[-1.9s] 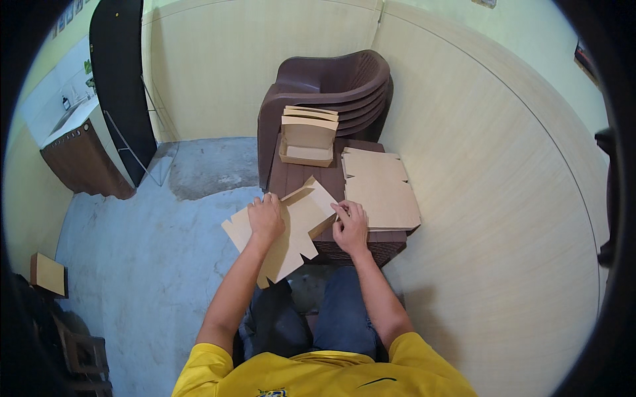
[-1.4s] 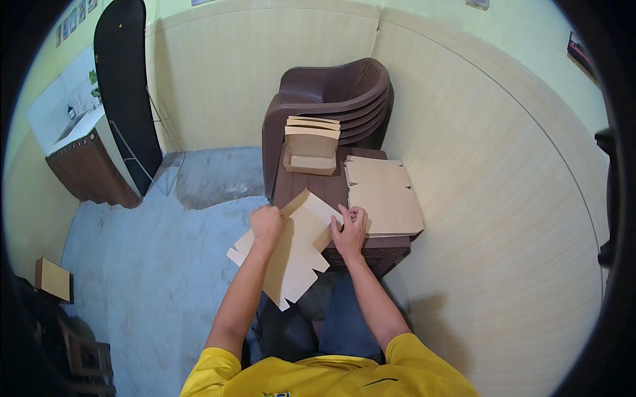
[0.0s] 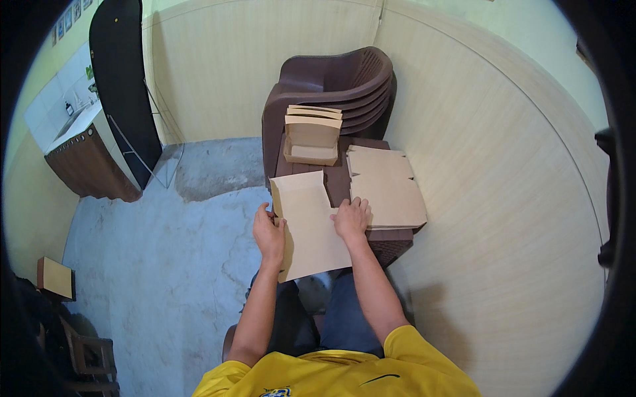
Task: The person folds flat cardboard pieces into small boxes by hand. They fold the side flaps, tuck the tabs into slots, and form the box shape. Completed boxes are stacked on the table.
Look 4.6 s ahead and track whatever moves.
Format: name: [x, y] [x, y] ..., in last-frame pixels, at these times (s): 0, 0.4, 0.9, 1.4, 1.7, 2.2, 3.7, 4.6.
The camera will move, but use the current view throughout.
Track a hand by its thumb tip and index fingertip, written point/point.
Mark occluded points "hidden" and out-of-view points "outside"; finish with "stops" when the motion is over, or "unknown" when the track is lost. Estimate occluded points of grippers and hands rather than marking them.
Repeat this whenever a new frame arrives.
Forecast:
left hand: [283, 222]/[268, 205] [281, 222]/[276, 219] [295, 229]/[285, 222] [298, 233]/[285, 220] [299, 233]/[285, 220] [299, 233]/[285, 220] [297, 233]/[285, 220] [280, 222]/[268, 224]
right hand: [332, 216]/[346, 207] [333, 215]/[345, 201] [334, 215]/[340, 205] [334, 221]/[334, 210] [329, 228]/[330, 213] [321, 235]/[327, 218] [323, 238]/[331, 221] [334, 219]/[337, 216]

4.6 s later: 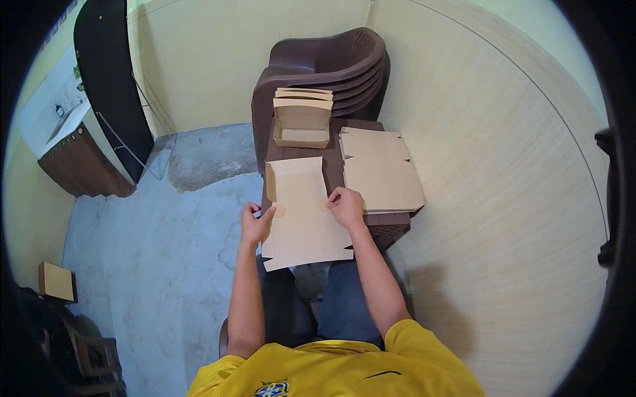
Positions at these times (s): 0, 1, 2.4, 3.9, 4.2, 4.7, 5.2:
brown cardboard box blank: [301, 210] [302, 211] [300, 210] [294, 208] [289, 202] [290, 194] [289, 184]
left hand: [272, 208]/[261, 211] [270, 218]/[259, 217] [271, 228]/[260, 226] [329, 210]/[320, 209] [322, 202]/[315, 201] [321, 202]/[314, 199] [321, 192]/[315, 189]
right hand: [328, 203]/[331, 201] [347, 218]/[354, 213] [335, 223]/[336, 215] [335, 224]/[343, 225] [330, 213]/[337, 214] [321, 208]/[329, 212] [321, 198]/[331, 202]

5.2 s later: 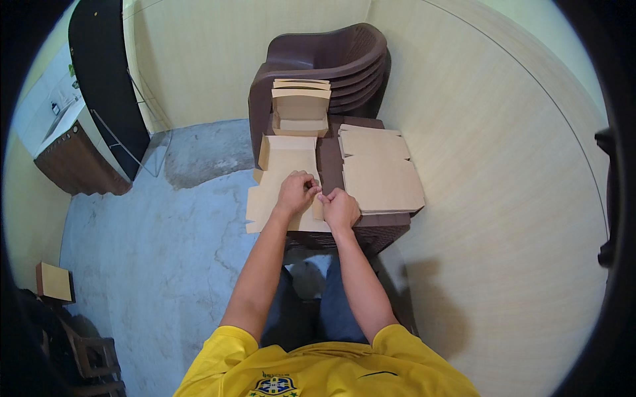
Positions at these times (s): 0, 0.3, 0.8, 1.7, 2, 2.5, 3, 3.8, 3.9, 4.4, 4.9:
brown cardboard box blank: [286, 183] [286, 183] [287, 184] [286, 187] [286, 184] [283, 194] [274, 207] [274, 190] stops
left hand: [319, 191]/[313, 188] [319, 190]/[314, 188] [315, 190]/[313, 188] [312, 192]/[314, 191] [312, 189]/[314, 187] [314, 197]/[309, 191] [302, 251]/[304, 223] [302, 227]/[299, 219] [303, 224]/[298, 218] [300, 210]/[295, 207] [294, 210]/[294, 208]
right hand: [319, 197]/[329, 202] [320, 211]/[330, 214] [317, 192]/[327, 197] [319, 202]/[330, 205] [325, 215]/[336, 218] [311, 236]/[324, 209] [303, 230]/[309, 203] [316, 226]/[317, 218] [316, 223]/[316, 216] [312, 210]/[316, 206] [312, 207]/[319, 206]

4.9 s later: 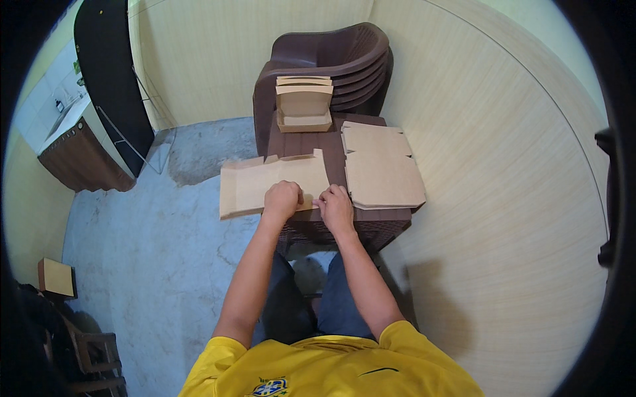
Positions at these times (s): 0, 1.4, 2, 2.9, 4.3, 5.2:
brown cardboard box blank: [274, 183] [290, 216] [290, 218] [285, 175] stops
left hand: [297, 204]/[297, 203] [309, 202]/[310, 184] [309, 201]/[311, 188] [304, 226]/[300, 209] [311, 213]/[303, 209] [271, 211]/[280, 206]
right hand: [315, 202]/[321, 200] [314, 197]/[326, 193] [312, 171]/[321, 173] [314, 230]/[316, 216] [315, 217]/[321, 205] [330, 208]/[333, 193]

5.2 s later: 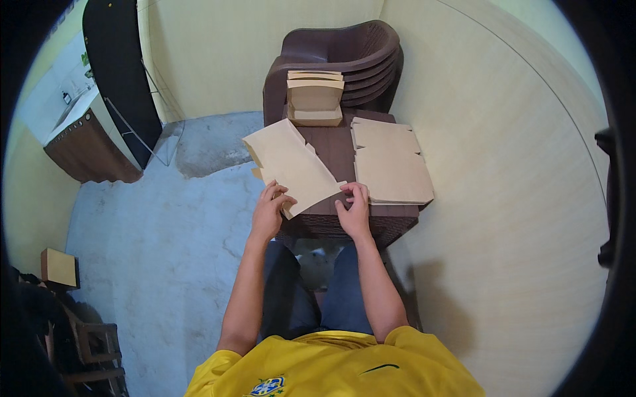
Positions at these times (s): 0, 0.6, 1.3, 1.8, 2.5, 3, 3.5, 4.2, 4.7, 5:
brown cardboard box blank: [293, 168] [287, 166] [290, 177] [290, 176] [292, 179] [292, 178] [291, 178] [290, 176] [306, 178] [307, 176]
left hand: [280, 204]/[289, 199] [269, 197]/[265, 196] [265, 216]/[256, 206] [327, 218]/[323, 195] [328, 222]/[332, 201] [328, 208]/[327, 203] [329, 209]/[329, 203] [296, 235]/[292, 215] [300, 231]/[302, 221] [300, 225]/[300, 218]
right hand: [338, 202]/[342, 187] [328, 207]/[335, 194] [338, 207]/[351, 204] [340, 207]/[348, 198] [337, 209]/[343, 197] [341, 219]/[339, 205] [338, 211]/[344, 206] [338, 198]/[340, 187] [343, 226]/[344, 217] [339, 224]/[343, 217]

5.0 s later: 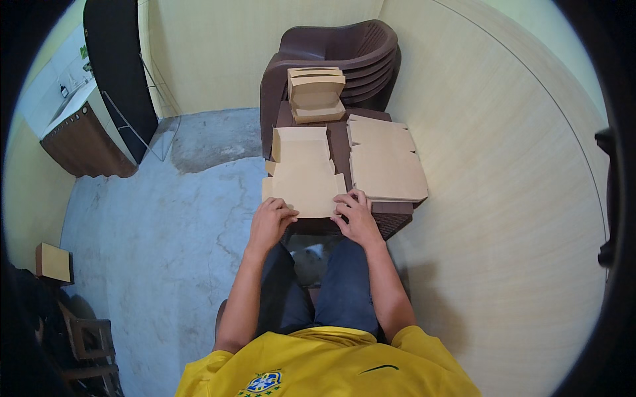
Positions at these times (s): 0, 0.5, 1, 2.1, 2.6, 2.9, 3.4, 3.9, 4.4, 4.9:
brown cardboard box blank: [303, 172] [304, 170] [305, 168] [302, 167] [301, 168] [301, 171] [304, 183] [302, 189] [301, 187] [303, 171]
left hand: [295, 220]/[295, 213] [293, 207]/[290, 206] [291, 200]/[294, 192] [277, 223]/[283, 203] [264, 196]/[253, 177] [260, 211]/[265, 182] [265, 211]/[274, 195] [270, 208]/[276, 201] [263, 209]/[272, 196] [273, 198]/[268, 183]
right hand: [333, 220]/[337, 213] [332, 206]/[335, 203] [324, 205]/[329, 198] [332, 204]/[335, 193] [328, 192]/[334, 181] [329, 214]/[335, 193] [345, 218]/[349, 204] [355, 227]/[329, 200] [349, 212]/[327, 188] [334, 195]/[333, 181]

